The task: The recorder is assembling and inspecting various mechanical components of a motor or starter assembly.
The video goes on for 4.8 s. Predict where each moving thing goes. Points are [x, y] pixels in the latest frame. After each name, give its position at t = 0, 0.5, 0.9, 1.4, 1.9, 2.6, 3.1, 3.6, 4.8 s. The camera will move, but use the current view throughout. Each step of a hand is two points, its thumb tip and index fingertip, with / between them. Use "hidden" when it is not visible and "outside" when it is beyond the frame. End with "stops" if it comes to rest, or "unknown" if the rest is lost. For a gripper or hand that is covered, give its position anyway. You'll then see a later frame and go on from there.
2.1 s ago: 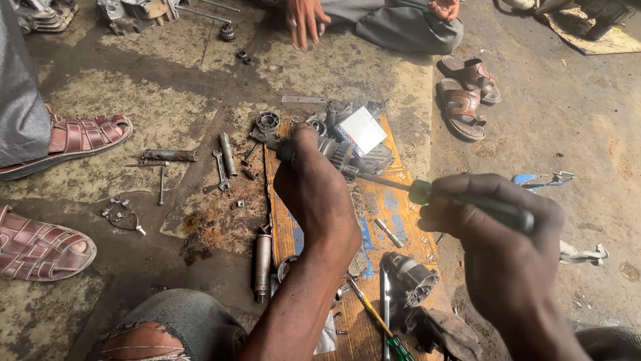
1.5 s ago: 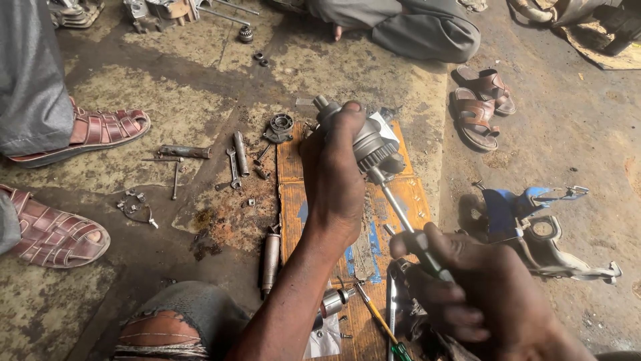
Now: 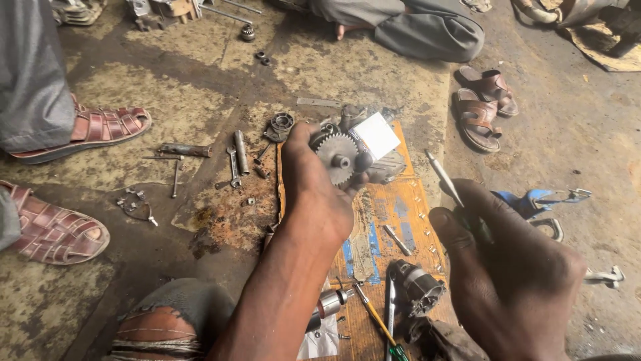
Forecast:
steel starter drive gear: [338, 158] [372, 179] [392, 197] [391, 210] [352, 265] outside outside [390, 328] [390, 328]
green-handled screwdriver with steel shaft: [461, 206] [438, 196] [451, 195] [466, 189] hidden hidden [457, 357] [460, 356] [478, 349]
white Varroc carton: [375, 136] [375, 136] [375, 136] [375, 136] [375, 136] [375, 136] [375, 136] [393, 141] [420, 271]
left hand: [315, 128]/[344, 140] [352, 145]/[372, 157] [368, 157]/[393, 169] [368, 163]/[371, 174] [374, 182]/[363, 199] outside/[354, 352] outside/[354, 345] [358, 165]/[352, 123] [374, 331]/[394, 252]
right hand: [445, 213]/[466, 182] [391, 212]/[408, 191] [416, 191]/[410, 199] [433, 198]/[437, 199] [503, 286]/[491, 277] outside/[436, 339] outside/[447, 351] [432, 351]/outside [464, 347]/[444, 340]

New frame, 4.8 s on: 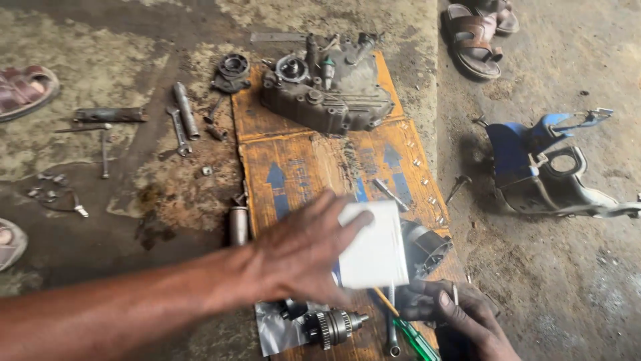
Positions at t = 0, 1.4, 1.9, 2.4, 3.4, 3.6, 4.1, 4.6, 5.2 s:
green-handled screwdriver with steel shaft: [456, 297] [444, 295] [432, 327] [421, 358] [456, 332] [470, 321] [478, 323] hidden hidden
white Varroc carton: [371, 245] [374, 284] [405, 317] [403, 331] outside outside [400, 350] [400, 344] [379, 351]
left hand: [342, 301]/[358, 209] [349, 354]/[366, 234] outside/[387, 262] [390, 339]/[382, 313] outside outside/[355, 347] outside/[359, 340] [369, 346]/[363, 339] [381, 264]/[360, 286]
right hand: [442, 297]/[421, 292] [399, 300]/[400, 290] unknown

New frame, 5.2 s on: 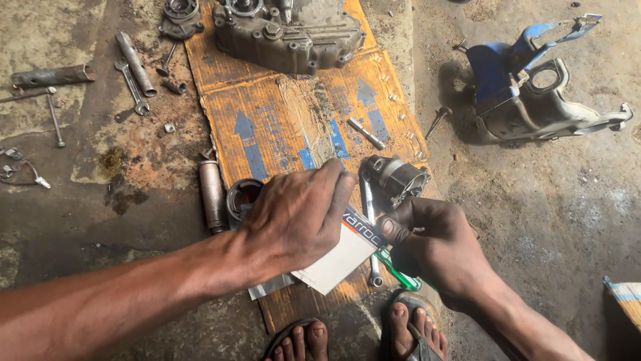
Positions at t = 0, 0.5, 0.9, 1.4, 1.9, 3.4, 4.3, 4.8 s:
white Varroc carton: [340, 249] [358, 268] [335, 260] [361, 281] [342, 266] [347, 243] [356, 241] [350, 254]
left hand: [349, 181]/[332, 205] [367, 179]/[358, 210] [356, 182]/[340, 201] [377, 196]/[365, 223] [363, 191]/[350, 210] [303, 276]/[349, 192] [309, 284]/[372, 202] [295, 290]/[371, 205]
right hand: [382, 229]/[387, 237] [415, 192]/[421, 209] [387, 241]/[400, 241] [393, 226]/[404, 231] [381, 240]/[390, 236] [374, 236]/[373, 203] [392, 226]/[404, 217] [395, 241]/[396, 225]

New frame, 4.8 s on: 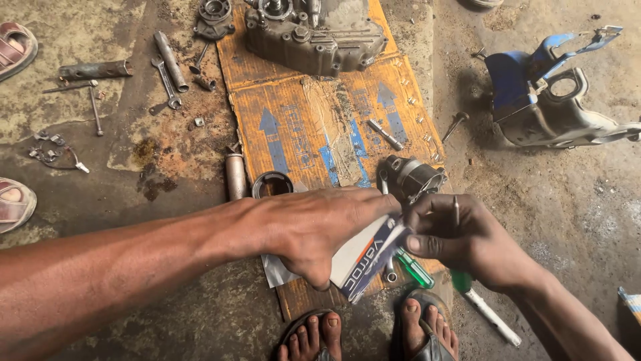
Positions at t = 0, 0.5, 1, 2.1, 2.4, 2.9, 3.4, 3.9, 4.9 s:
green-handled screwdriver with steel shaft: [459, 249] [445, 250] [459, 226] [450, 220] [444, 233] [566, 241] [462, 273] [445, 269] [462, 264]
white Varroc carton: [367, 256] [369, 238] [368, 235] [361, 224] [364, 225] [528, 108] [619, 232] stops
clear plastic bag with blue print: hidden hidden hidden [381, 228] [385, 229] [501, 204] [392, 235] [376, 230] [374, 227]
round metal starter end plate: hidden hidden hidden hidden hidden [512, 202] [388, 250] [368, 239] [371, 231]
left hand: [315, 286]/[389, 208] [323, 264]/[397, 194] [331, 272]/[397, 200] [316, 258]/[369, 174] [315, 256]/[372, 170] [426, 23]/[451, 80] [384, 263]/[379, 250] [361, 186]/[358, 224] [356, 208]/[368, 217]
right hand: [413, 243]/[413, 229] [410, 229]/[421, 229] [401, 255]/[407, 235] [390, 246]/[399, 227] [399, 237]/[394, 210] [574, 207]/[582, 202] [439, 213]/[437, 205] [420, 215]/[427, 225] [438, 228]/[430, 228]

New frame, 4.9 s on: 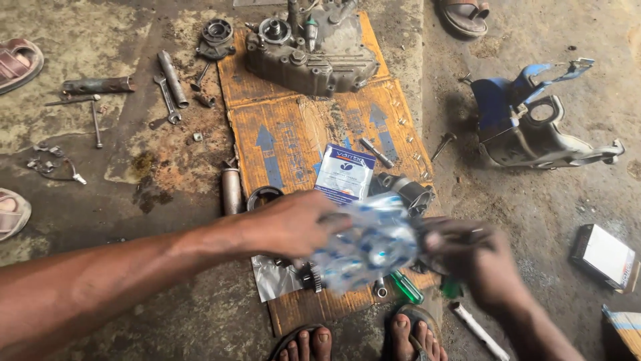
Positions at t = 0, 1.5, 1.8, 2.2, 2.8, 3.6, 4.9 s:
green-handled screwdriver with steel shaft: [454, 282] [468, 262] [463, 265] [450, 257] [451, 252] [437, 273] [439, 217]
clear plastic bag with blue print: [366, 244] [400, 267] stops
round metal starter end plate: [363, 249] [395, 259] stops
blue and white Varroc sachet: [345, 174] [345, 174] [345, 174] [349, 171] [368, 197] [357, 251] [385, 221]
left hand: [348, 226]/[360, 235] [329, 193]/[311, 183] [311, 189]/[314, 186] [316, 194]/[312, 187] [347, 185]/[346, 187] [360, 218]/[357, 223] [370, 193]/[367, 197]
right hand: [429, 245]/[421, 244] [418, 258]/[422, 255] [415, 261]/[421, 262] [407, 256]/[410, 259] [401, 254]/[414, 226] [417, 245]/[411, 233] [415, 224]/[408, 204]

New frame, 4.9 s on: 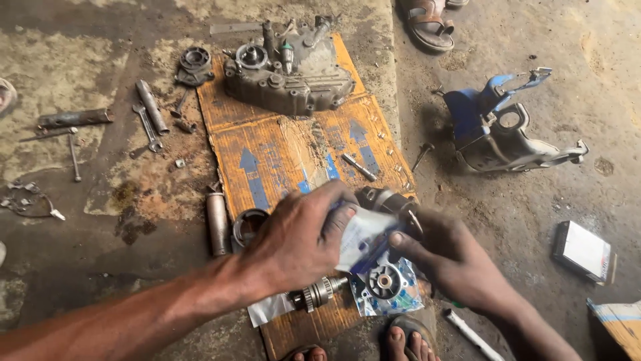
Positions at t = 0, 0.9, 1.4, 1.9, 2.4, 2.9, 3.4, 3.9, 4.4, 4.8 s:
blue and white Varroc sachet: [365, 241] [366, 243] [362, 228] [356, 231] [366, 238] [350, 238] [356, 239] [354, 241] [354, 246] [358, 226]
left hand: [350, 212]/[349, 216] [352, 226]/[362, 220] [349, 211]/[353, 214] [361, 215]/[367, 206] [350, 235]/[347, 237] [309, 238]/[307, 234] [318, 219]/[306, 213] [354, 221]/[343, 232] [347, 226]/[339, 234] [337, 222]/[339, 223]
right hand: [397, 239]/[390, 219] [381, 239]/[384, 225] [446, 206]/[454, 201] [371, 239]/[376, 214] [391, 247]/[372, 227] [360, 222]/[355, 195] [362, 213]/[356, 204] [365, 247]/[364, 212] [361, 240]/[361, 224] [376, 237]/[369, 229]

